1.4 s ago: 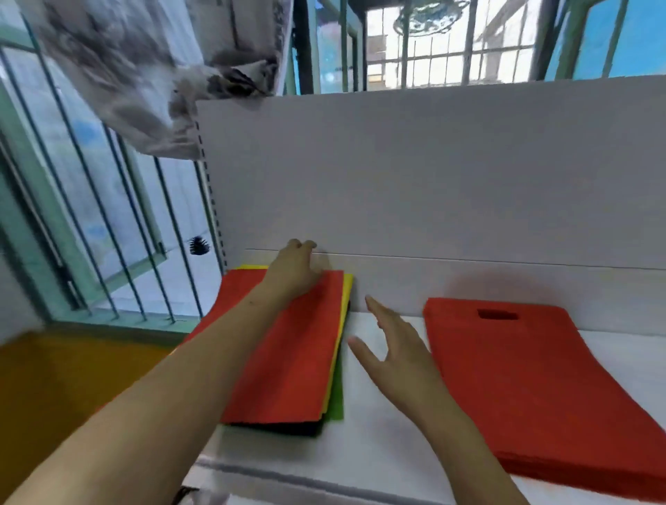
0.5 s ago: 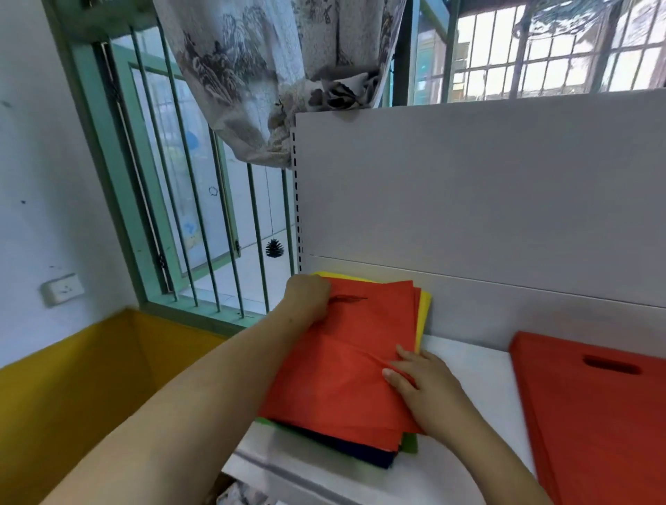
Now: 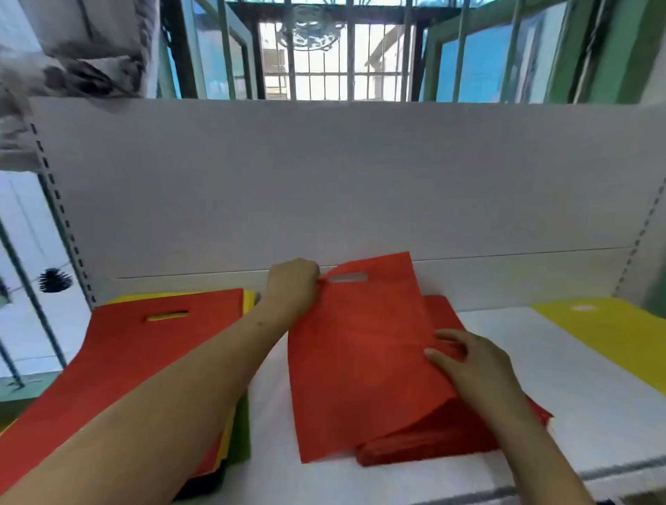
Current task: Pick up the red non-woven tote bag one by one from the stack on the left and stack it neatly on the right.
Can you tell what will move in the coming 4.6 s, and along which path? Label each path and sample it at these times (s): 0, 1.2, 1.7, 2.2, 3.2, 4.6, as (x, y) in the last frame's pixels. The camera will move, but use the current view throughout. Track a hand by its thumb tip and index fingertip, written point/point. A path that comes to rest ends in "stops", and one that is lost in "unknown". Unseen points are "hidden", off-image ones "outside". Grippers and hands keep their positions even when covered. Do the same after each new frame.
red non-woven tote bag: (364, 354) (380, 367) (380, 367) (380, 367) hidden hidden
red non-woven tote bag: (120, 370) (120, 370) (120, 370) (124, 400) (430, 376) (374, 372)
red non-woven tote bag: hidden hidden hidden hidden (161, 378) (177, 389)
left hand: (311, 276)/(307, 278) (154, 296)/(153, 275) (126, 343)/(112, 320) (107, 315)/(117, 315) (368, 333)/(350, 310) (117, 346)/(127, 339)
right hand: (424, 353)/(430, 335) (196, 384)/(222, 326) (155, 440)/(186, 373) (210, 376)/(202, 367) (495, 378)/(498, 362) (175, 418)/(186, 385)

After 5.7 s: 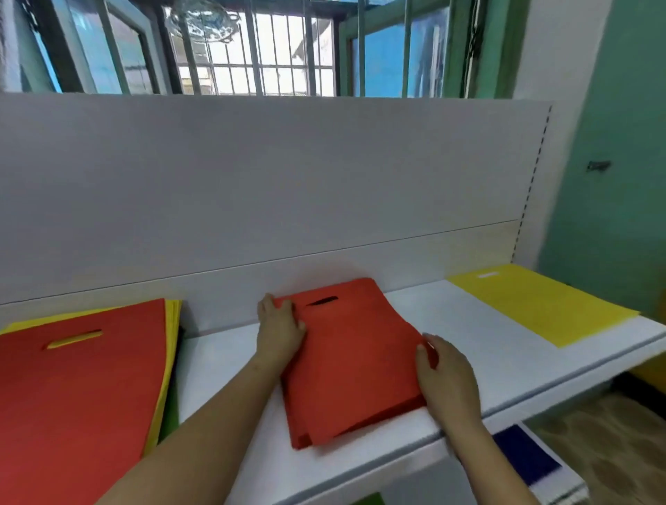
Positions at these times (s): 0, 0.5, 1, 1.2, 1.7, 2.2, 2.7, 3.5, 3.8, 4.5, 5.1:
red non-woven tote bag: (354, 356) (335, 347) (335, 347) (335, 347) (335, 347) (335, 347) hidden hidden hidden hidden hidden
red non-woven tote bag: (73, 406) (73, 406) (73, 406) (73, 406) (48, 429) (258, 337) (354, 355) (308, 356) (308, 356) (308, 356) hidden
red non-woven tote bag: hidden hidden hidden hidden hidden (34, 418) (34, 418) (34, 418) (34, 418) (96, 387) (348, 346)
left hand: (299, 324)/(289, 309) (260, 290)/(252, 269) (27, 372)/outside (36, 384)/outside (23, 372)/(4, 377) (218, 285)/(213, 280) (311, 327)/(301, 315) (181, 296)/(176, 275) (49, 377)/outside (76, 349)/(53, 343) (301, 307)/(286, 289)
right hand: (421, 346)/(421, 336) (364, 320)/(382, 297) (37, 462)/(89, 365) (38, 470)/(97, 383) (83, 426)/(96, 416) (313, 332)/(313, 312) (412, 346)/(422, 328) (204, 363)/(226, 310) (45, 477)/(100, 370) (163, 376)/(162, 389) (412, 340)/(405, 326)

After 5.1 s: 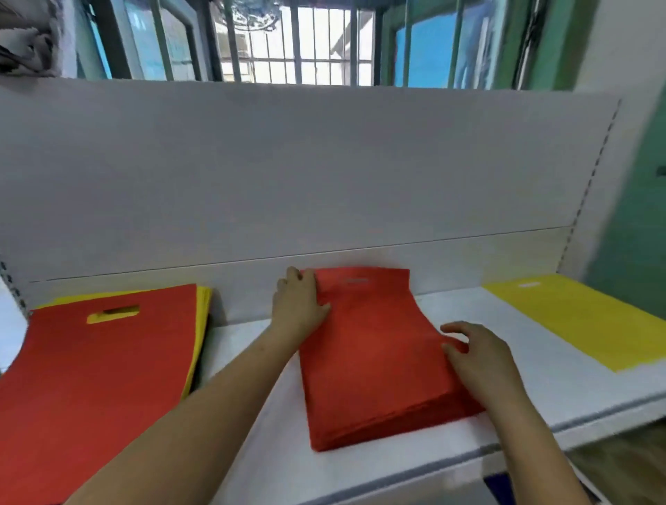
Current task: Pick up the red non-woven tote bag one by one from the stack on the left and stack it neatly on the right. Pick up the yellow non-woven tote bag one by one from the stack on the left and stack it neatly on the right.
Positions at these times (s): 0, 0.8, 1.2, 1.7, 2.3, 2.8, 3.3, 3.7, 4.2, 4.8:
red non-woven tote bag: (94, 385) (94, 385) (94, 385) (94, 385) (154, 352) (371, 341) (370, 355) (368, 355) (362, 348) (362, 348)
left hand: (328, 304)/(313, 285) (310, 314)/(309, 310) (171, 291)/(189, 272) (89, 351)/(54, 328) (124, 306)/(117, 307) (325, 311)/(321, 301) (328, 323)/(309, 318) (325, 298)/(300, 296) (331, 291)/(289, 284) (68, 373)/(30, 368)
right hand: (444, 349)/(438, 333) (439, 352)/(447, 321) (209, 365)/(223, 317) (111, 429)/(129, 381) (222, 345)/(210, 328) (434, 348)/(434, 323) (422, 353)/(428, 336) (376, 294)/(400, 288) (398, 299)/(423, 289) (170, 314)/(195, 265)

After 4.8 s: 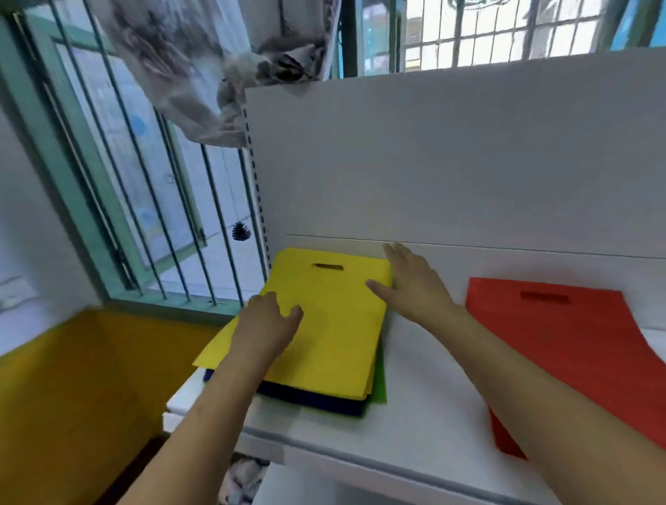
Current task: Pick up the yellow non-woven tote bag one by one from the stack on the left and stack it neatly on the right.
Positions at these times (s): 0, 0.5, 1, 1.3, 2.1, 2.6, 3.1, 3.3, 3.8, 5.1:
yellow non-woven tote bag: (317, 318) (307, 325) (423, 278) outside outside outside outside stops
yellow non-woven tote bag: hidden hidden (304, 315) (304, 315) (304, 315) (304, 315) (304, 315) (304, 315) (304, 315) (342, 290)
left hand: (300, 304)/(276, 294) (258, 341)/(248, 332) (369, 301)/(360, 263) (620, 358)/(623, 312) outside outside outside outside (356, 388)/(312, 365) (295, 305)/(284, 271)
right hand: (367, 279)/(388, 241) (355, 294)/(354, 277) (516, 258)/(509, 272) outside outside outside outside outside/(653, 251) (378, 306)/(395, 269) (420, 270)/(422, 250)

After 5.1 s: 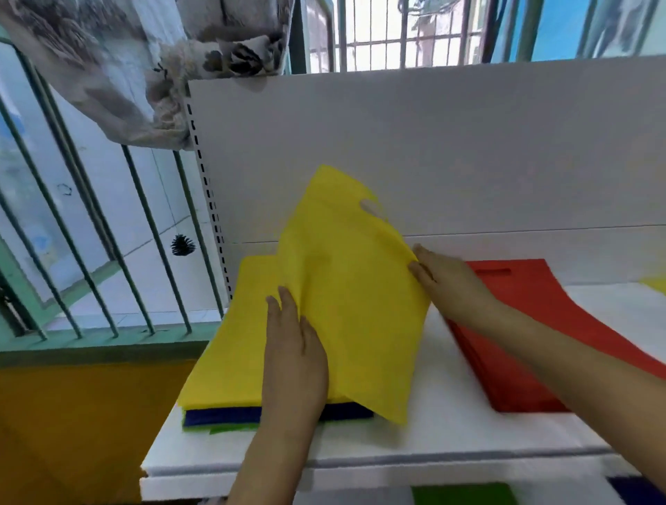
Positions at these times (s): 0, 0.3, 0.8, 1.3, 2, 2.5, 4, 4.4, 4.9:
yellow non-woven tote bag: (349, 292) (553, 312) outside outside outside outside stops
yellow non-woven tote bag: (239, 344) (239, 344) (239, 344) (239, 344) (239, 344) (239, 344) (239, 344) (296, 328) (352, 303)
left hand: (303, 315)/(282, 281) (485, 332)/(462, 268) outside outside outside outside (261, 348)/(207, 347) (259, 350)/(245, 331) (304, 303)/(307, 296)
right hand: (411, 262)/(407, 242) (620, 290)/(599, 266) outside outside outside outside (324, 289)/(343, 253) (324, 284)/(334, 259) (394, 265)/(395, 282)

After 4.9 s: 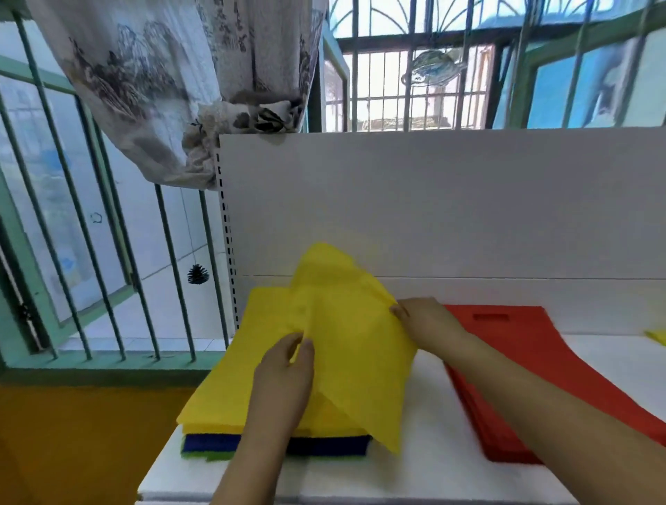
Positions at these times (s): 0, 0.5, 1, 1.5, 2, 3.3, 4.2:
yellow non-woven tote bag: (352, 338) (619, 347) outside outside outside hidden hidden
left hand: (306, 335)/(310, 329) (585, 330)/(575, 331) outside outside outside outside (266, 381)/(203, 371)
right hand: (393, 304)/(395, 321) outside outside outside outside (553, 355)/(526, 336) (323, 329)/(352, 288)

